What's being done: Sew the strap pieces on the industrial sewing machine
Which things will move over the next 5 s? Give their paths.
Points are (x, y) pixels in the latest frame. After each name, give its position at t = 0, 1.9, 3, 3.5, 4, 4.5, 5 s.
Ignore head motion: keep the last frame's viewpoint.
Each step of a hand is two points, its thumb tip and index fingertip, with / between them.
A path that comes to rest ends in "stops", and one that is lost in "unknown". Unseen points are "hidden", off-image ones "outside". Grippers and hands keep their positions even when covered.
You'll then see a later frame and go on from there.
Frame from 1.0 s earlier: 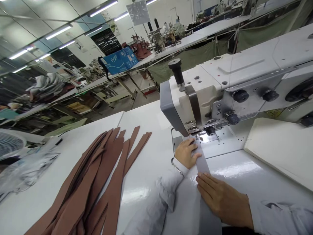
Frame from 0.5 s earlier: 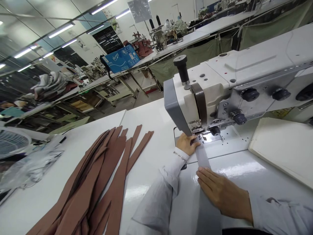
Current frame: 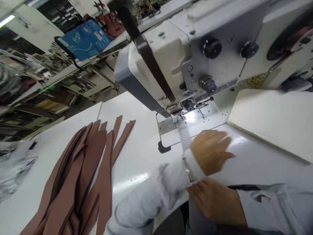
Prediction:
brown strap with grey backing: (195, 196) (198, 180) (193, 191) (192, 192) (191, 190) (190, 187) (189, 186)
white backing sheet: (276, 121) (169, 166) (163, 161) (164, 160) (163, 158) (163, 157) (160, 153)
left hand: (229, 149)/(228, 141) (165, 188)/(171, 178) (188, 145)/(188, 139) (188, 146)/(187, 139) (189, 147)/(187, 139) (188, 147)/(186, 131) (195, 148)/(185, 135)
right hand: (196, 197)/(186, 186) (194, 196)/(187, 190) (191, 183)/(188, 178) (191, 183)/(186, 176) (189, 183)/(180, 172) (188, 182)/(179, 172) (188, 181)/(179, 171)

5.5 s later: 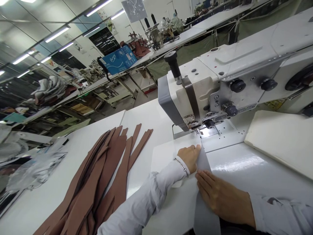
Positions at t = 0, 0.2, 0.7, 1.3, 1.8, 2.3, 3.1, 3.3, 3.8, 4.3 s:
brown strap with grey backing: (203, 193) (203, 190) (200, 175) (200, 159) (199, 151) (199, 147) (197, 142) (197, 141) (171, 103) (171, 95)
white backing sheet: (174, 159) (173, 155) (174, 144) (173, 136) (172, 131) (169, 130) (165, 124) (164, 123) (161, 124) (167, 117)
left hand: (194, 164)/(200, 148) (193, 161)/(199, 146) (193, 153)/(198, 142) (194, 147)/(198, 144) (196, 141)/(197, 141) (197, 140)/(196, 139) (197, 141)/(196, 138) (196, 139)/(195, 136) (205, 142)/(195, 133) (191, 129)/(192, 130)
right hand: (204, 196)/(197, 183) (203, 190)/(196, 179) (200, 181)/(194, 171) (198, 179)/(192, 169) (196, 172)/(191, 164) (197, 168)/(189, 161) (198, 158)/(188, 154) (197, 155)/(186, 152) (196, 181)/(188, 174) (201, 180)/(191, 175)

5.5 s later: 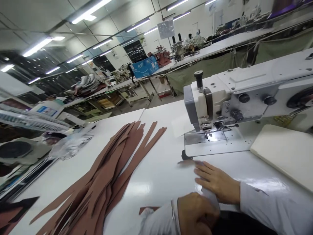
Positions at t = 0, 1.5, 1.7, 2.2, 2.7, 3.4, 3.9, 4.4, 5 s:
brown strap with grey backing: (208, 195) (210, 174) (209, 170) (210, 170) (211, 192) (206, 156) (204, 139) (214, 200) (211, 195)
white backing sheet: (286, 153) (286, 153) (286, 153) (286, 153) outside (312, 168) outside (188, 168) (185, 179)
left hand: (211, 221)/(214, 216) (209, 153)/(208, 144) (207, 146)/(206, 139) (204, 140)/(204, 137) (283, 172)/(290, 158) (286, 163)/(285, 162) (281, 144)/(280, 148) (186, 189)/(180, 192) (211, 172)/(211, 156)
right hand: (207, 187)/(194, 179) (214, 178)/(201, 167) (214, 178)/(201, 168) (211, 174)/(200, 165) (206, 180)/(203, 177) unknown

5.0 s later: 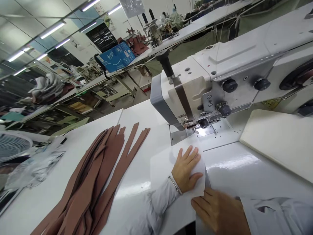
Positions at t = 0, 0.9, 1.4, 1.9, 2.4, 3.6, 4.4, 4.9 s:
brown strap with grey backing: (204, 206) (204, 211) (204, 211) (205, 210) (206, 209) (198, 199) (198, 191) (197, 177)
white backing sheet: (177, 183) (175, 185) (175, 187) (175, 186) (175, 185) (170, 167) (170, 160) (170, 150)
left hand: (202, 175)/(201, 155) (205, 171)/(203, 160) (206, 171)/(204, 161) (205, 173)/(202, 162) (205, 174)/(202, 164) (200, 162)/(196, 150) (190, 167)/(197, 146) (190, 153)/(195, 142)
right hand: (200, 208)/(192, 205) (200, 211)/(199, 211) (201, 212)/(202, 213) unknown

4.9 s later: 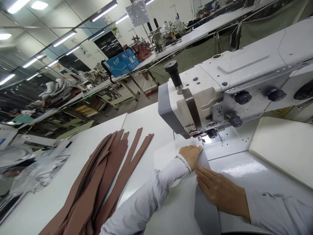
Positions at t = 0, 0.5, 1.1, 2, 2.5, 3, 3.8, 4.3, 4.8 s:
brown strap with grey backing: (204, 189) (202, 179) (203, 169) (202, 159) (200, 159) (200, 155) (196, 149) (184, 120) (175, 100)
white backing sheet: (175, 158) (174, 152) (173, 148) (174, 143) (168, 138) (168, 130) (168, 131) (169, 133) (171, 135)
left hand: (196, 162)/(201, 150) (196, 160)/(200, 150) (198, 151)/(199, 150) (200, 149)/(201, 145) (200, 150)/(200, 145) (201, 149)/(200, 144) (204, 151)/(198, 141) unknown
right hand: (203, 188)/(195, 179) (201, 185)/(195, 178) (200, 179)/(193, 171) (201, 180)/(191, 171) (207, 182)/(204, 188) (203, 176)/(201, 178) (202, 180)/(199, 177) unknown

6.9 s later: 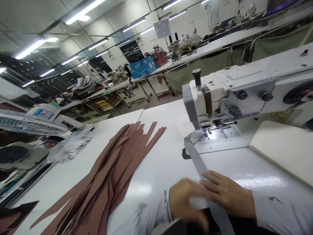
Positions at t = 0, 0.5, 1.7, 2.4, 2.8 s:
brown strap with grey backing: (208, 186) (215, 172) (211, 173) (211, 170) (210, 168)
right hand: (213, 197)/(202, 193) (220, 177)/(207, 169) (211, 176)/(202, 167) (214, 175)/(203, 168) (210, 176)/(201, 168)

